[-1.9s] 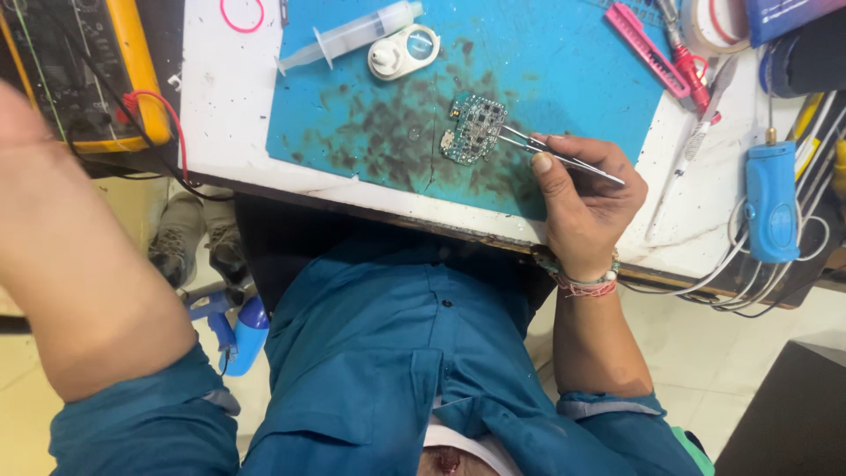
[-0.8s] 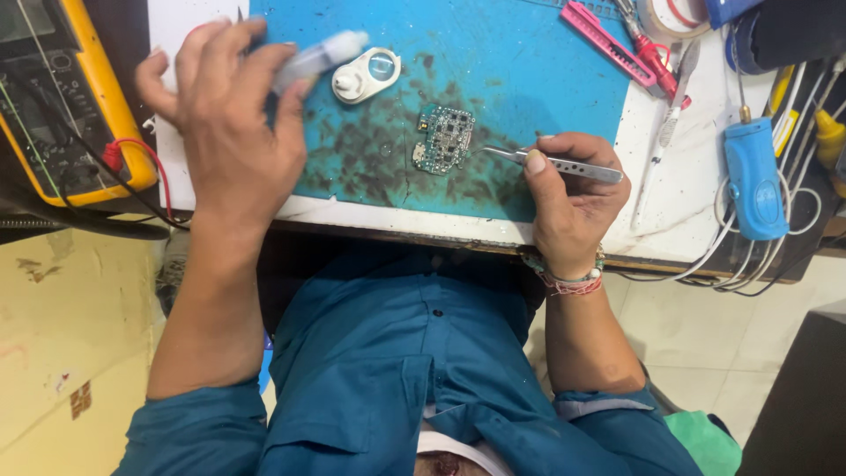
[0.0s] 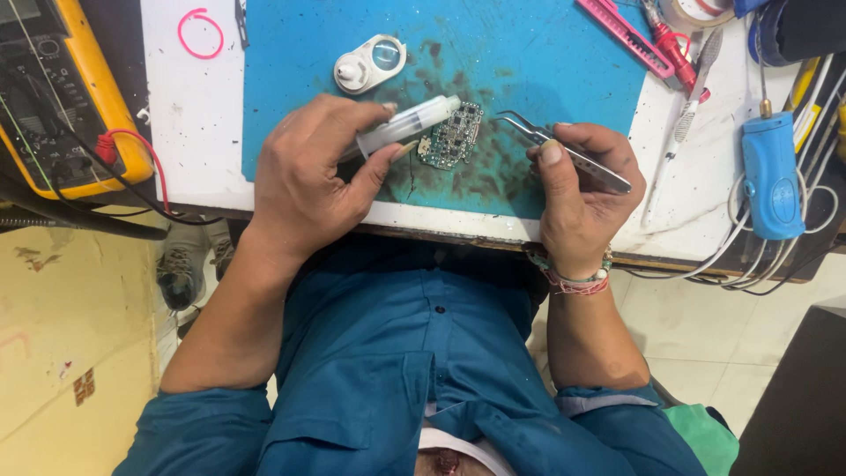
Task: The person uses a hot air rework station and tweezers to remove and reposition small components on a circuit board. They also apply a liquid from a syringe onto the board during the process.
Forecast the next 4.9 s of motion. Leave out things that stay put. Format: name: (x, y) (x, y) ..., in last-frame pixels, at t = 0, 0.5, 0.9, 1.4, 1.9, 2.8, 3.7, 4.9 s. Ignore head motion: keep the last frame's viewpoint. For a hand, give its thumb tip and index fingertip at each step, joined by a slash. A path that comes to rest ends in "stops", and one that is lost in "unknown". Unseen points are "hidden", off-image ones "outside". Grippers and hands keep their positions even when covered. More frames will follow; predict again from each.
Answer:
clear syringe with white and green label: (397, 127) (388, 103) (399, 105) (423, 122) (427, 123) (422, 123) (412, 135) (440, 118)
curved metal tweezers: (568, 152) (567, 151) (581, 137) (565, 136) (564, 141) (562, 141) (544, 159) (539, 166)
white folding magnifier loupe: (369, 65) (373, 59) (368, 27) stops
left hand: (398, 148)/(384, 113) (396, 106)/(380, 86) (403, 107)/(388, 87) (410, 119)/(414, 106) (409, 115)/(414, 108) (414, 121)/(414, 107) (421, 129)/(405, 119) (480, 110)/(441, 102)
right hand: (552, 146)/(566, 132) (556, 145)/(561, 132) (559, 142)/(579, 115) (554, 139)/(563, 130) (554, 140)/(559, 136) (555, 136)/(559, 134) (526, 158)/(542, 142) (520, 162)/(537, 148)

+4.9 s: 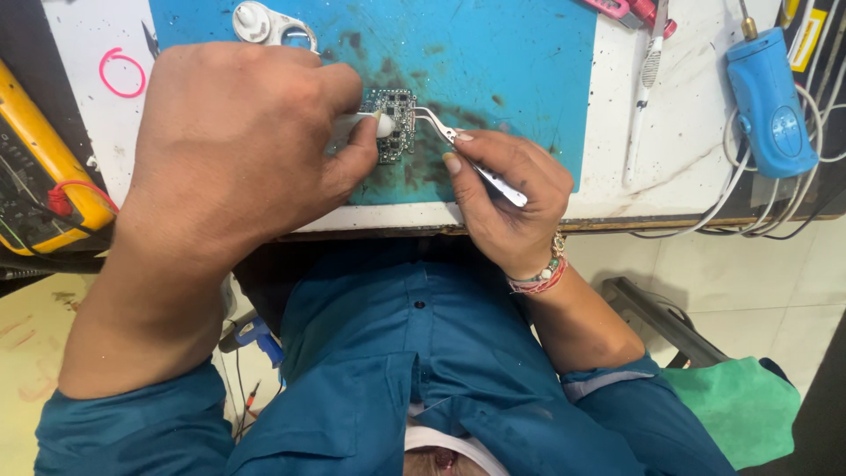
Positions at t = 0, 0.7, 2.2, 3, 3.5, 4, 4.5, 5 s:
clear syringe with white and green label: (360, 124) hidden (135, 118) stops
curved metal tweezers: (472, 159) (468, 158) (469, 157) (486, 182) (307, 197) (424, 174) (517, 156) (496, 160)
black and yellow hot air gun: hidden hidden hidden hidden (348, 164) (282, 185) (300, 111) (282, 91)
left hand: (375, 118)/(330, 117) (385, 121)/(357, 122) (209, 178)/(144, 150) outside/(5, 226) (290, 331)/(243, 309) (185, 375)/(139, 255) outside/(272, 41) outside/(218, 11)
right hand: (453, 157)/(463, 141) (450, 155)/(459, 142) (461, 160)/(464, 139) (467, 194)/(458, 169) (316, 233)/(274, 241) (321, 291)/(297, 288) (533, 169)/(522, 125) (488, 159)/(493, 141)

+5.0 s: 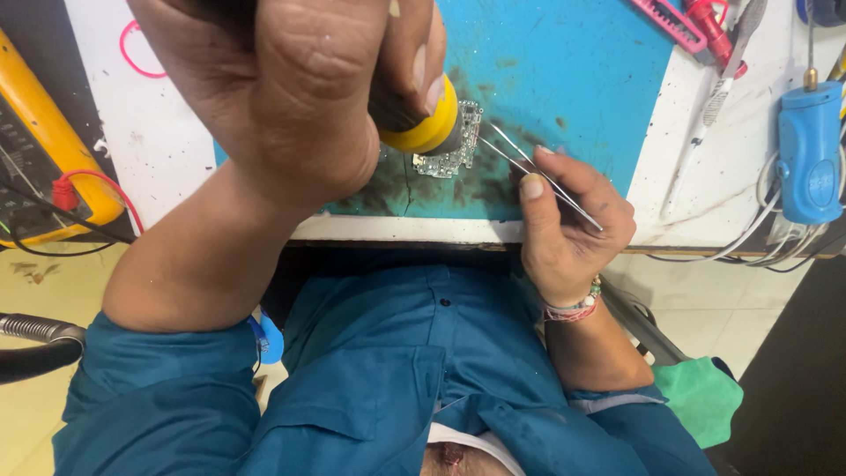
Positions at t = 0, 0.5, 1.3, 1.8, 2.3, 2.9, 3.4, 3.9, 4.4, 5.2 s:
curved metal tweezers: (545, 177) (537, 182) (534, 184) stops
left hand: outside/(358, 17) (363, 28)/(394, 48) (398, 28)/(411, 81) (409, 57)/(425, 96) (400, 60)/(425, 92) (401, 67)/(428, 93) (388, 73)/(424, 92) (410, 85)/(429, 92) (416, 90)/(435, 91) (422, 90)/(436, 91)
right hand: (536, 174)/(544, 157) (528, 180)/(535, 164) (520, 181)/(528, 168) stops

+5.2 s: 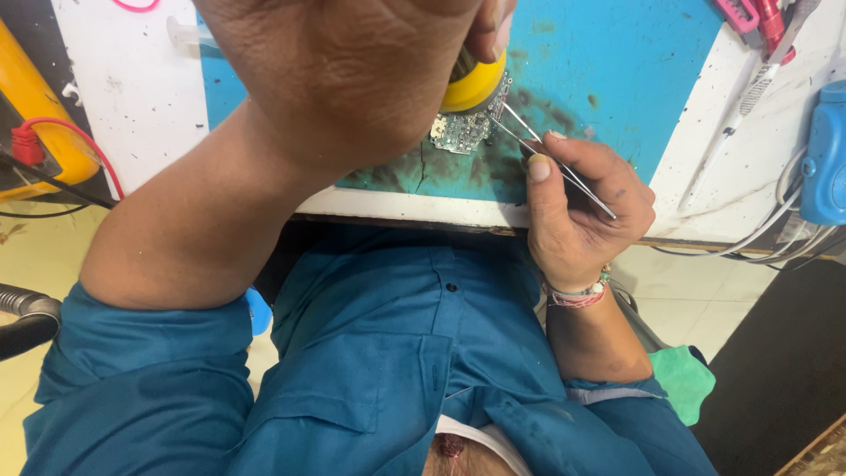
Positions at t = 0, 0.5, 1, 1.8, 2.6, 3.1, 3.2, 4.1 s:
curved metal tweezers: (559, 161) (558, 162) (561, 158) (559, 158) (588, 171) (577, 183) (577, 186) (575, 192)
black and yellow hot air gun: (472, 81) (471, 82) (472, 81) (470, 83) (461, 97) hidden hidden hidden
left hand: (469, 41)/(482, 44) (468, 41)/(482, 44) (463, 46)/(485, 44) (465, 45)/(485, 45) outside/(451, 15) unknown
right hand: (543, 155)/(554, 140) (543, 155)/(554, 140) (545, 154)/(557, 140) (542, 155)/(557, 137) (577, 170)/(598, 152) (562, 182)/(575, 163) stops

